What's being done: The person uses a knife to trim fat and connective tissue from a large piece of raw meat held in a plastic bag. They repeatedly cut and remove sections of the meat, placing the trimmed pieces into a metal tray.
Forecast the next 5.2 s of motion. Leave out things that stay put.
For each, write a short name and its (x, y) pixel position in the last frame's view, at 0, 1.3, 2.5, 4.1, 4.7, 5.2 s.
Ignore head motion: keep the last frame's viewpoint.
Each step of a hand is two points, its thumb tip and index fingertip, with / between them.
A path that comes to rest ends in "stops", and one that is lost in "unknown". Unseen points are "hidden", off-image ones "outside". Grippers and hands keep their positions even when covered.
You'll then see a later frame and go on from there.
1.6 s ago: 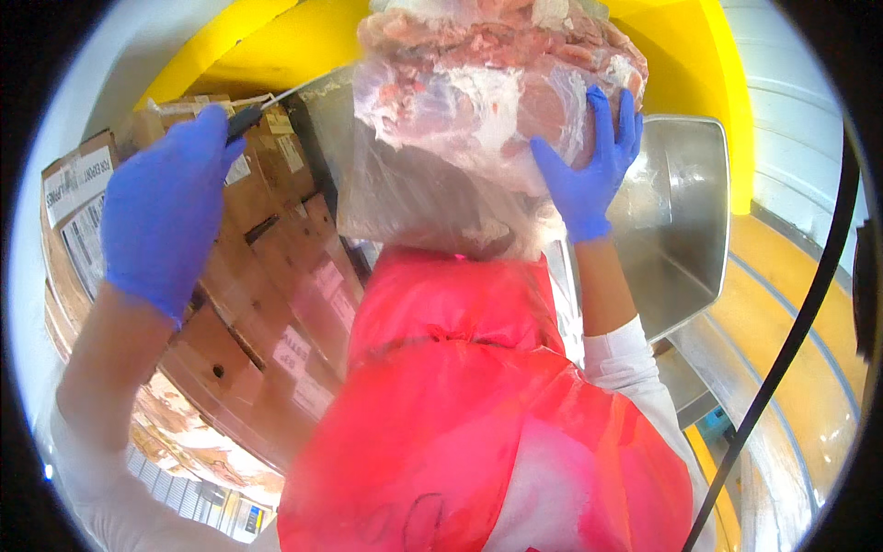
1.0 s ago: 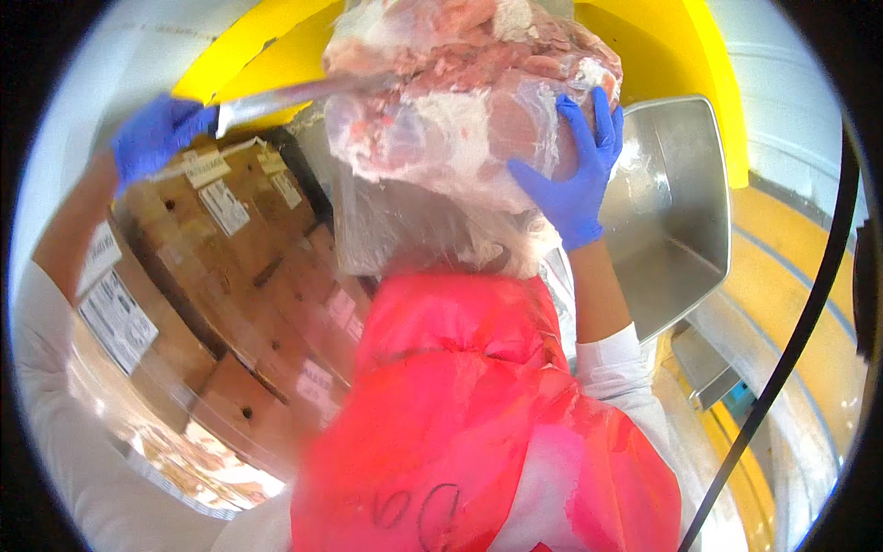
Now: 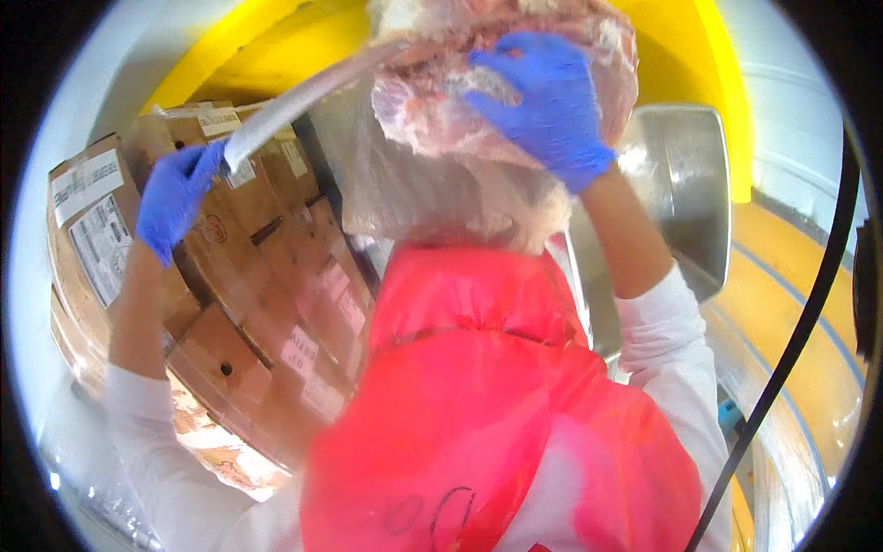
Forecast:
long knife with black handle: (290, 105) (286, 183) (305, 84) (318, 115) (325, 120) (308, 86)
left hand: (221, 148)/(222, 162) (250, 251)/(242, 213) (248, 97)/(232, 97) (236, 180)/(226, 166) (263, 186)/(245, 181) (260, 104)/(247, 103)
right hand: (480, 95)/(480, 61) (536, 38)/(537, 35) outside outside outside outside

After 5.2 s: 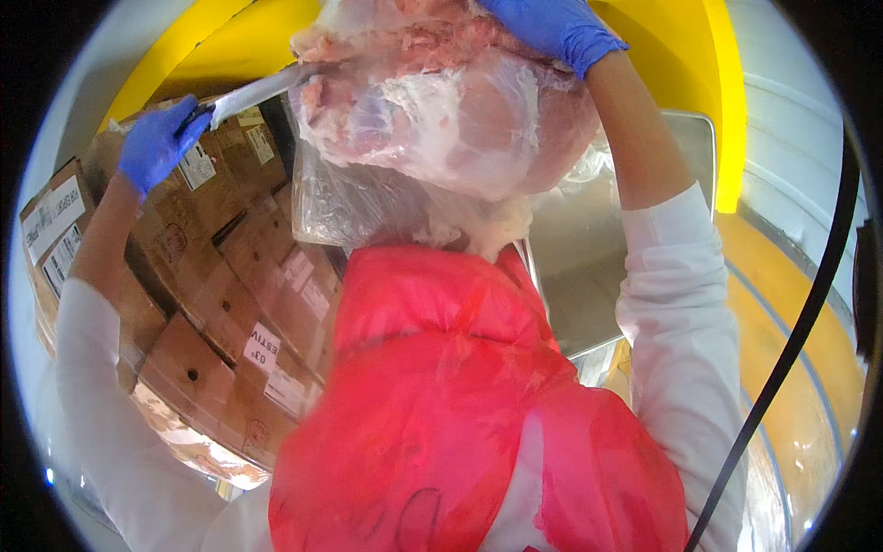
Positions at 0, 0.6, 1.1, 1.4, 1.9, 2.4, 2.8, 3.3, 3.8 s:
long knife with black handle: (255, 92) (283, 63) (276, 60) (322, 46) (252, 50) (224, 166) (219, 206) (217, 203) (227, 184)
large piece of raw meat: (448, 91) (452, 86) (444, 90) (446, 93) (433, 92) (429, 81) (417, 74) (425, 67) (440, 91)
left hand: (206, 118)/(195, 115) (224, 86)/(196, 102) (246, 64)/(214, 75) (277, 38)/(253, 38) (178, 64)/(154, 75) (156, 198)/(140, 206) (163, 242)/(148, 253) (161, 244)/(150, 253) (179, 253)/(166, 236)
right hand: outside outside outside outside outside (368, 60)/(406, 45) (389, 35)/(409, 35) (376, 68)/(377, 68) (455, 91)/(453, 76)

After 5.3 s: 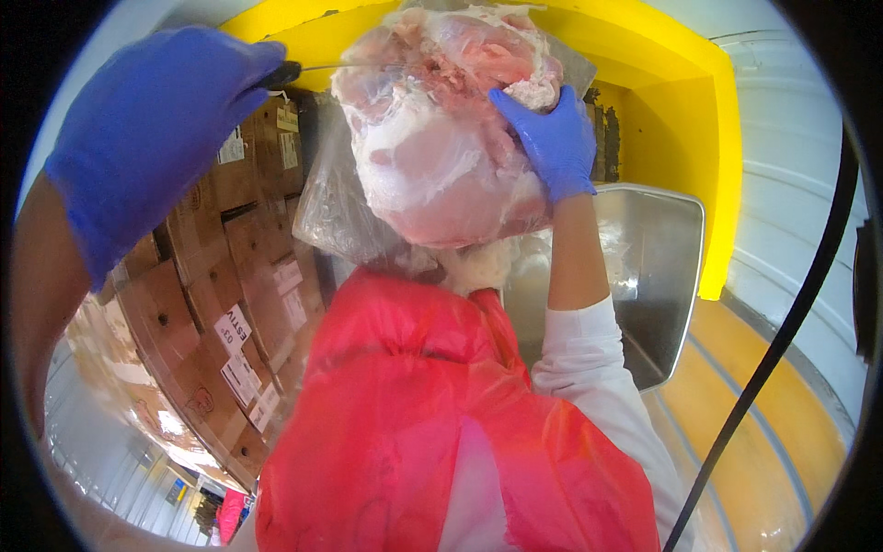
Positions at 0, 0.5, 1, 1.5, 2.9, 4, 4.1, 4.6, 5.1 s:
long knife with black handle: (324, 68) (339, 82) (355, 114) (332, 75) (380, 29) (354, 93) (324, 85) (283, 110) (296, 96)
large piece of raw meat: (448, 124) (453, 121) (445, 115) (444, 112) (445, 110) (434, 120) (438, 122) (405, 126) (388, 108)
left hand: (231, 88)/(255, 54) (277, 119)/(285, 88) (334, 186)/(330, 149) (277, 125)/(292, 89) (299, 56)/(331, 25) (315, 168)/(304, 128) (278, 159)/(270, 117) (245, 184)/(239, 147) (261, 160)/(260, 126)
right hand: (495, 100)/(551, 96) (494, 102)/(556, 94) (491, 114)/(551, 118) (501, 111)/(558, 119) (489, 90)/(559, 49) (480, 58)/(523, 20) (484, 60)/(527, 22) (425, 30)/(437, 18) (455, 13)/(465, 14)

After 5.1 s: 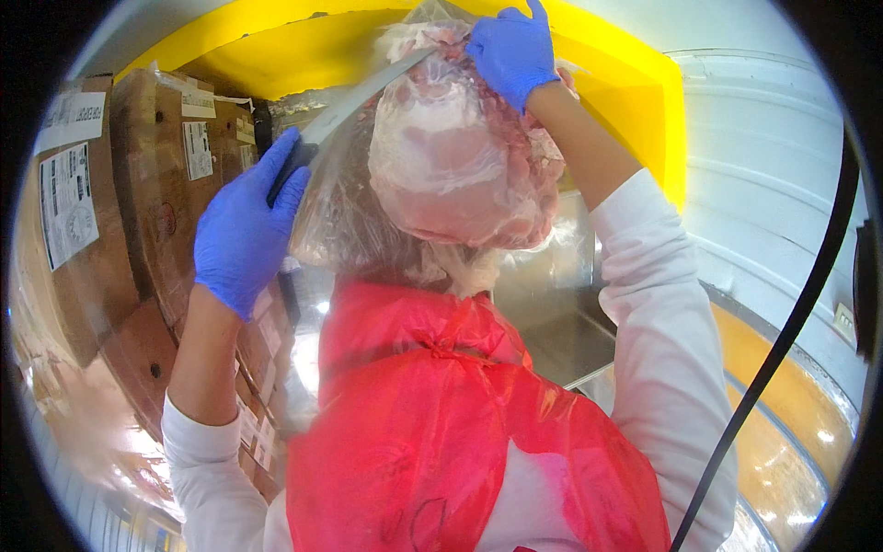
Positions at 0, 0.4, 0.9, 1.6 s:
long knife with black handle: (345, 105) (386, 72) (491, 48) (420, 87)
large piece of raw meat: (466, 138) (470, 122) (495, 128) (495, 134)
left hand: (301, 174)/(293, 134) (322, 119)/(328, 78) (416, 38)/(448, 16) (374, 136)/(366, 101)
right hand: (485, 40)/(491, 41) outside/(538, 6) (506, 111)/(558, 74) (519, 100)/(558, 77)

